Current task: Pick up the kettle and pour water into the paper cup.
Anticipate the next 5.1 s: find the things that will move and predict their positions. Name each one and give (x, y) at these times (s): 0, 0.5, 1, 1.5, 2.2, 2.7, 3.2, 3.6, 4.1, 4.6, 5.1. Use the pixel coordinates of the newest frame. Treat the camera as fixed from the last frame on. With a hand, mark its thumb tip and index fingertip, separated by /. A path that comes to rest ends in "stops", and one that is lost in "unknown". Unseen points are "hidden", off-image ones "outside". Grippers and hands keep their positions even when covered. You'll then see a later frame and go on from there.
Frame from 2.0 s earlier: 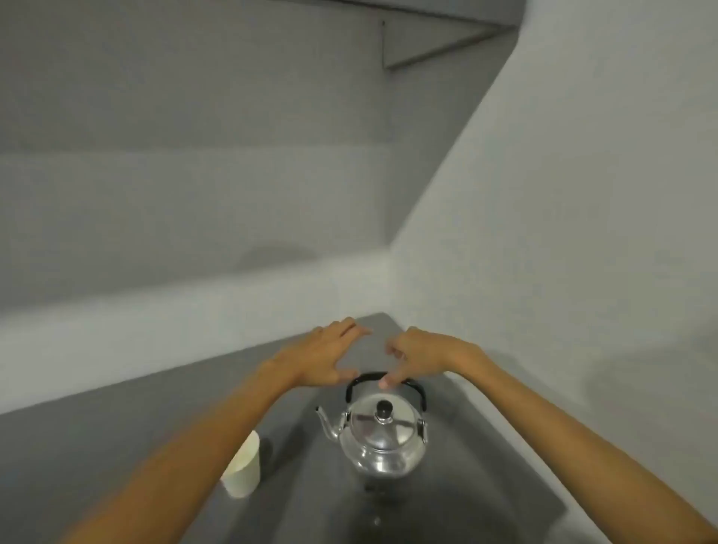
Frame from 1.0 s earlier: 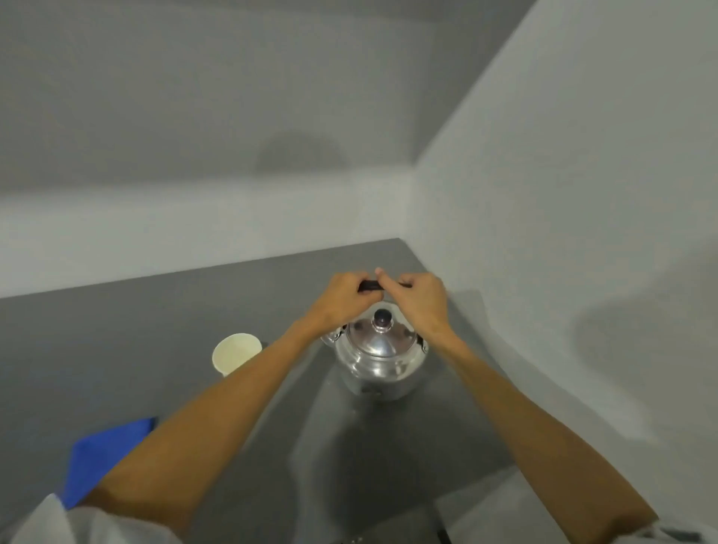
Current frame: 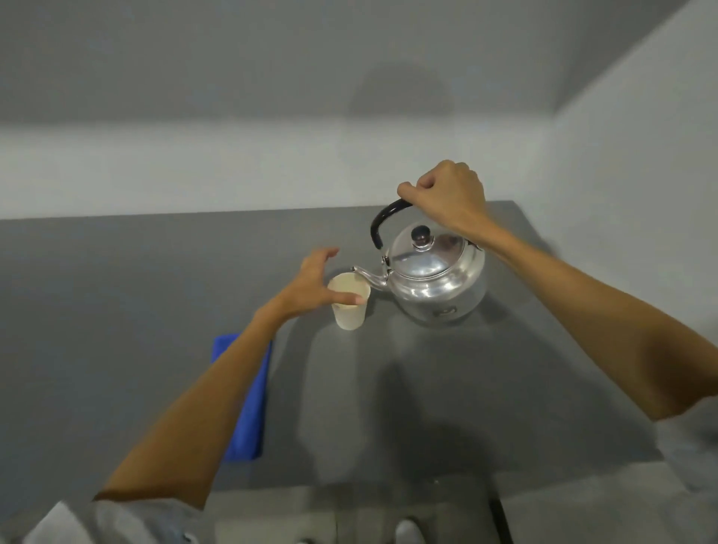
silver kettle with black handle: (434, 273) (446, 269) (453, 265) (455, 264) (461, 258) (465, 258) (466, 256) (467, 254) (467, 252) (466, 250) (470, 261)
left hand: (361, 300)/(338, 253) (363, 321)/(342, 276) (362, 318)/(344, 281) (363, 317)/(346, 281) (362, 317)/(347, 281) (363, 318)/(347, 282) (362, 318)/(346, 282) (362, 317)/(347, 281) (362, 318)/(346, 282) (361, 318)/(346, 281) (359, 325)/(343, 284)
right hand: (407, 191)/(441, 200) (409, 196)/(441, 211) (418, 185)/(447, 205) (419, 182)/(448, 202) (425, 173)/(457, 193) (427, 169)/(460, 189) (428, 167)/(457, 189) (427, 165)/(459, 186) (426, 162)/(456, 186) (425, 159)/(456, 181) (443, 168)/(478, 187)

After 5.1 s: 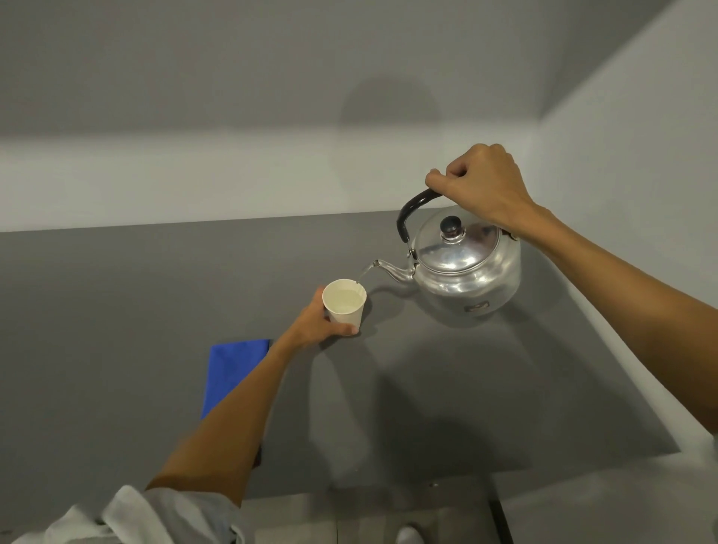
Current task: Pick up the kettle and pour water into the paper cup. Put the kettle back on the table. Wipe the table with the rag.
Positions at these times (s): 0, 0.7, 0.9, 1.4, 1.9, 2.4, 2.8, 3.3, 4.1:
silver kettle with black handle: (464, 265) (505, 346) (488, 345) (480, 342) (478, 340) stops
folded blue rag: (232, 391) (232, 391) (232, 391) (232, 391) (232, 391) (232, 401) (233, 408) (247, 398) (280, 416)
left hand: (356, 330)/(339, 290) (454, 245)/(451, 250) (500, 264)/(494, 279) (504, 264)/(485, 283) (504, 263)/(480, 285) (374, 227)/(375, 232) (243, 390)/(218, 377) (249, 419)/(245, 422) (238, 379)/(234, 353)
right hand: (436, 175)/(470, 193) (529, 264)/(557, 294) (515, 263)/(535, 294) (511, 265)/(534, 298) (516, 253)/(516, 292) (373, 198)/(369, 204) (249, 336)/(261, 334) (254, 338)/(262, 329) (251, 395)/(262, 362)

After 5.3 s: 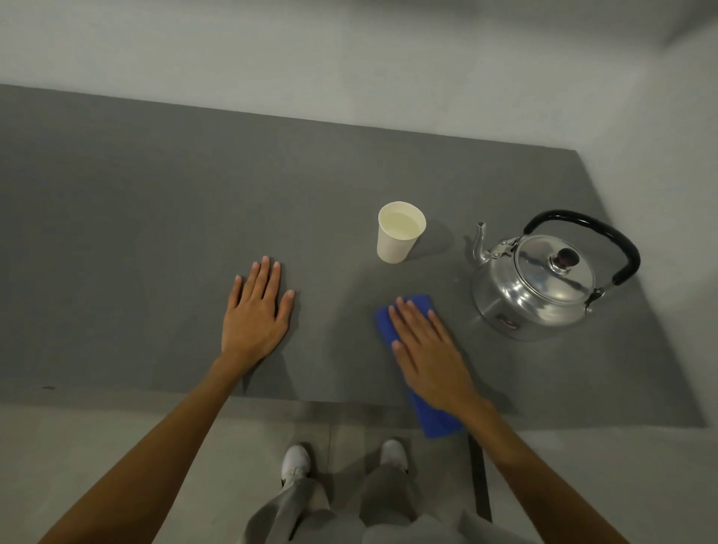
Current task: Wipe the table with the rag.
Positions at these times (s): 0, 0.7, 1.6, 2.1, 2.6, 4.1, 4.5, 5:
folded blue rag: (421, 366) (387, 372) (441, 368) (434, 318) (451, 338) (456, 344) (367, 365) (386, 325)
right hand: (396, 341)/(394, 307) (358, 353)/(362, 316) (416, 349)/(422, 312) (409, 292)/(420, 264) (427, 312)/(430, 280) (431, 314)/(442, 283) (335, 342)/(341, 306) (362, 303)/(365, 272)

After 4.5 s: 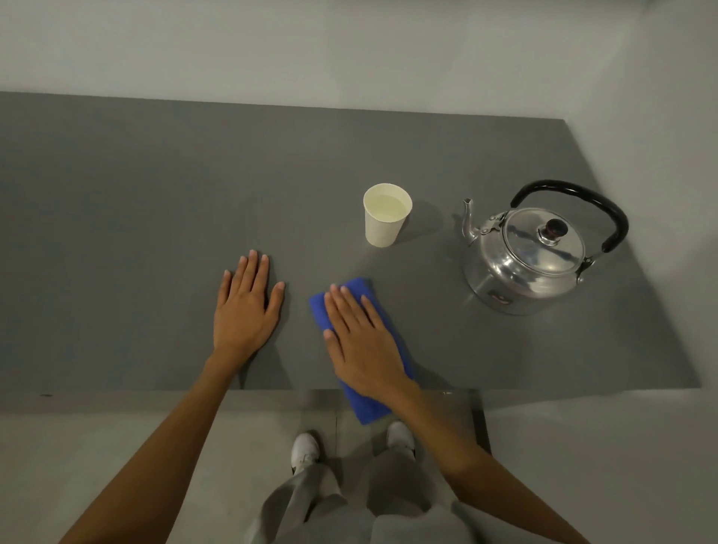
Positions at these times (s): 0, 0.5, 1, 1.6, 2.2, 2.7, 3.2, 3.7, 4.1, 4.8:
folded blue rag: (361, 351) (381, 311) (345, 362) (321, 313) (352, 309) (279, 337) (342, 325) (254, 306) (336, 307) (269, 275)
left hand: (278, 284)/(261, 257) (278, 285)/(260, 256) (264, 278)/(261, 260) (271, 276)/(266, 259) (374, 291)/(349, 260) (299, 322)/(282, 283) (371, 310)/(349, 272) (279, 291)/(258, 256) (364, 293)/(343, 257) (297, 260)/(277, 229)
right hand: (329, 330)/(332, 294) (354, 289)/(355, 259) (318, 350)/(311, 314) (292, 292)/(295, 263) (403, 305)/(402, 277) stops

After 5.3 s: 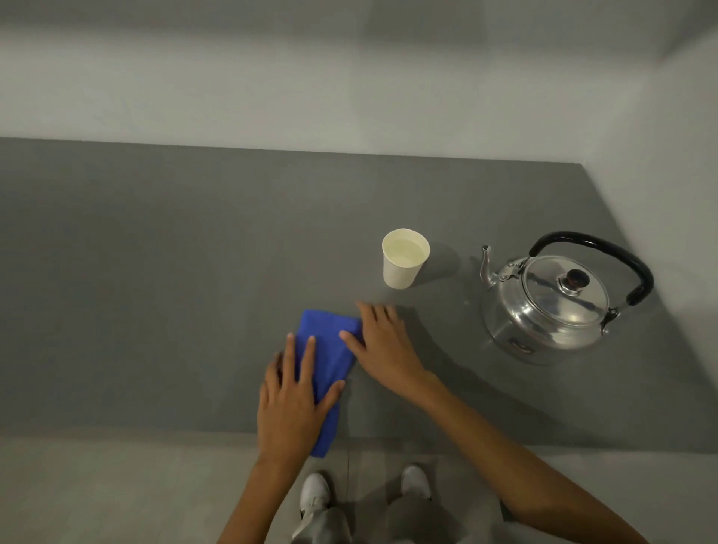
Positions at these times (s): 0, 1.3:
folded blue rag: (321, 376) (267, 349)
left hand: (343, 382)/(308, 337) (308, 356)/(282, 325)
right hand: (343, 330)/(356, 308) (285, 313)/(266, 292)

